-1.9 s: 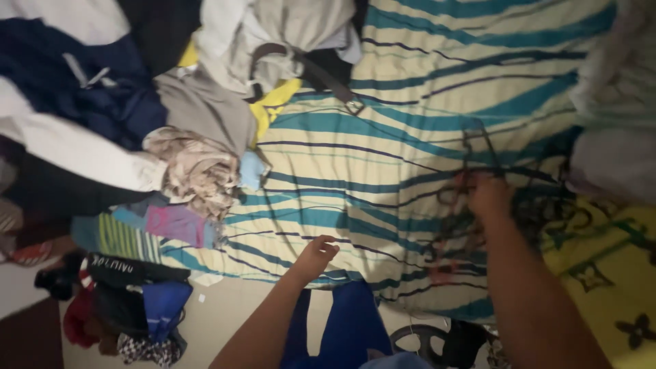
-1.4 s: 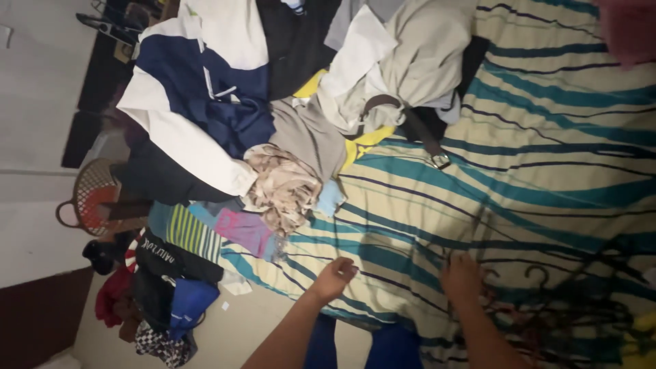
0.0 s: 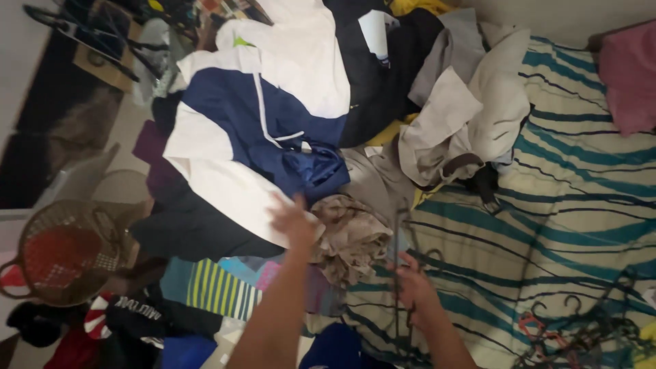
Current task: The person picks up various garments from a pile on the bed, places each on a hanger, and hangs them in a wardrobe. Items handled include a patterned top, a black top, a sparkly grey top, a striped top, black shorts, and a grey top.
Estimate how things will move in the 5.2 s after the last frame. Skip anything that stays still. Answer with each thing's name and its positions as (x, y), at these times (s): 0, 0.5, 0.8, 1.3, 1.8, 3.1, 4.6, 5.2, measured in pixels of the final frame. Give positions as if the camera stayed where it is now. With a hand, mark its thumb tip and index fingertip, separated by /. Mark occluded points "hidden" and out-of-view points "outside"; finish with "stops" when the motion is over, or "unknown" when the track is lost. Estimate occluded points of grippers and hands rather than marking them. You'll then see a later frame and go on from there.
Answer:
black shorts: (200, 228) (200, 228) (234, 204) (291, 281) (322, 352) hidden hidden hidden
black plastic hanger: (403, 282) (407, 313) (432, 297) (441, 291) hidden (392, 344) (485, 341) (647, 359)
navy and white jacket: (261, 123) (394, 159) (337, 195) stops
left hand: (326, 217)/(300, 191) (427, 262)/(429, 236) (284, 200)/(260, 187) (408, 297)/(403, 291) (342, 288)/(340, 262) (341, 349)/(343, 274) (434, 367)/(453, 339) (426, 312)/(423, 279)
right hand: (396, 268)/(394, 252) (442, 258)/(421, 250) (443, 270)/(434, 274) (428, 268)/(408, 264) (477, 287)/(451, 276) (416, 282)/(392, 258) (443, 346)/(491, 326) outside/(584, 334)

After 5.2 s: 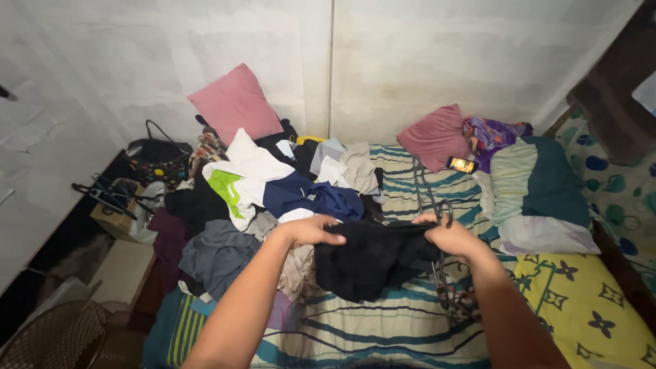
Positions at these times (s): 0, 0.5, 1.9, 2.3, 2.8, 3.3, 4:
black shorts: (371, 258) (370, 255) (350, 234) (357, 214) (420, 150) (428, 136) (398, 166)
black plastic hanger: (433, 225) (440, 234) (394, 245) (433, 197) (510, 102) (567, 70) (532, 109)
left hand: (340, 237)/(339, 230) (344, 211)/(339, 207) (346, 174)/(337, 172) (327, 169)/(326, 159) (362, 53)/(358, 32) (362, 15)/outside (320, 44)/(313, 32)
right hand: (428, 238)/(412, 228) (425, 239)/(415, 227) (388, 240)/(396, 232) (440, 194)/(442, 192) (568, 70)/(546, 66) (622, 30)/(621, 32) (535, 50)/(537, 68)

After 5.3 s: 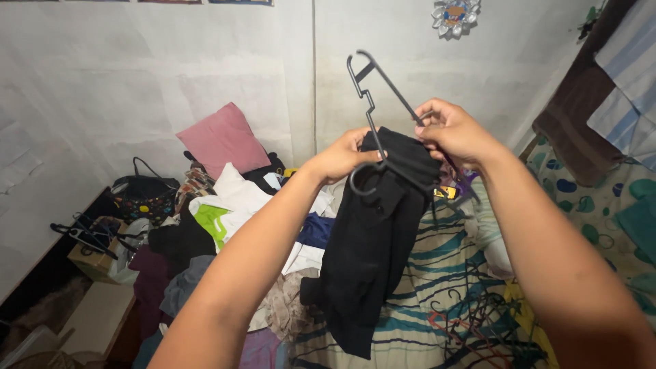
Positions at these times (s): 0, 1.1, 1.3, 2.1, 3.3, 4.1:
black shorts: (371, 231) (360, 296) (358, 302) (357, 314) (438, 214) (370, 252)
black plastic hanger: (395, 138) (375, 262) (375, 296) (371, 285) (377, 205) (407, 217)
left hand: (385, 155)/(391, 142) (359, 238)/(361, 241) (365, 265)/(372, 269) (363, 298)/(363, 290) (363, 202)/(364, 199) (389, 214)/(390, 208)
right hand: (417, 130)/(414, 118) (376, 261)/(380, 262) (372, 270)/(374, 272) (374, 288)/(373, 305) (532, 235)/(511, 214) (397, 262)/(406, 231)

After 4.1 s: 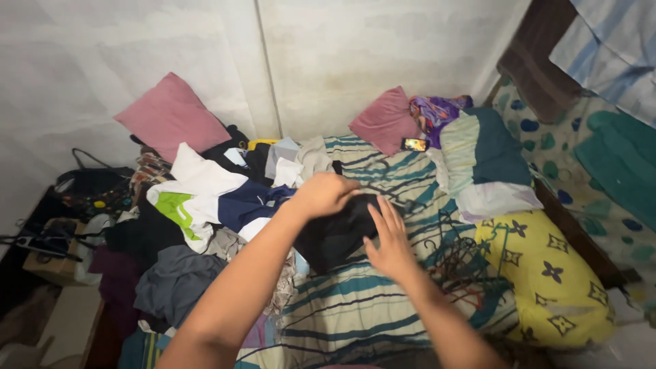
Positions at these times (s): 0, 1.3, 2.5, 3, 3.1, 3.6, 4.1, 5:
black shorts: (338, 234) (358, 335) hidden hidden hidden hidden hidden hidden
black plastic hanger: (374, 193) (408, 362) hidden hidden hidden hidden hidden hidden
left hand: (355, 191)/(356, 184) (393, 355)/(394, 339) unknown
right hand: (368, 238)/(375, 206) outside unknown

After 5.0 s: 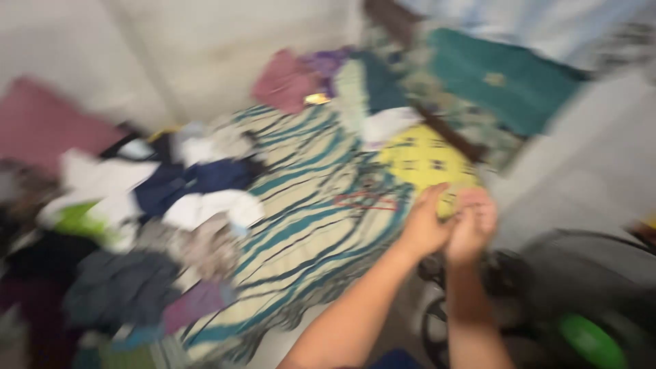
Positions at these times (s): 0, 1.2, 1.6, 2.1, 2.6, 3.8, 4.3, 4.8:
grey top: (123, 289) (123, 289) (123, 289) (123, 289) (141, 265) (216, 192) (245, 202) (246, 209)
dark grey plastic hanger: hidden (356, 185) (321, 189) (240, 211) (253, 221) (243, 174) (256, 129) (253, 153)
red plastic hanger: (366, 200) (366, 200) (343, 206) (349, 213) stops
left hand: (457, 217)/(443, 185) (318, 227)/(308, 222) (300, 232)/(292, 229) (207, 262)/(196, 265) (153, 240)/(139, 241) (174, 133)/(185, 132) (247, 188)/(240, 181) (246, 167)/(241, 168)
right hand: (467, 205)/(470, 197) (340, 213)/(339, 207) (320, 202)/(318, 199) (248, 221)/(244, 210) (247, 235)/(253, 242) (230, 189)/(231, 172) (238, 150)/(238, 144) (252, 167)/(244, 149)

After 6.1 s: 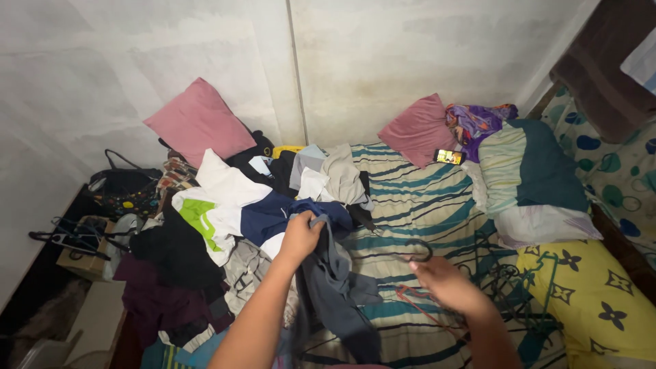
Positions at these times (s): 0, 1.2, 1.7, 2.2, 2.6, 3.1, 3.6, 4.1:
grey top: (333, 287) (337, 281) (327, 265) (335, 260) (357, 272) (364, 279) (394, 298) (493, 364)
dark grey plastic hanger: (395, 261) (361, 203) (338, 185) (346, 211) (361, 213) (368, 234) (430, 233) outside
left hand: (323, 221)/(315, 223) (336, 209)/(325, 206) (319, 191)/(309, 185) (315, 211)/(309, 203) (342, 217)/(336, 207) (347, 231)/(351, 220) (406, 232)/(413, 217) (561, 350)/(589, 342)
right hand: (410, 265)/(414, 275) (377, 263)/(376, 257) (384, 255)/(383, 249) (425, 218)/(407, 196) (397, 224)/(385, 186) (435, 249)/(435, 242) (465, 262)/(469, 252) outside

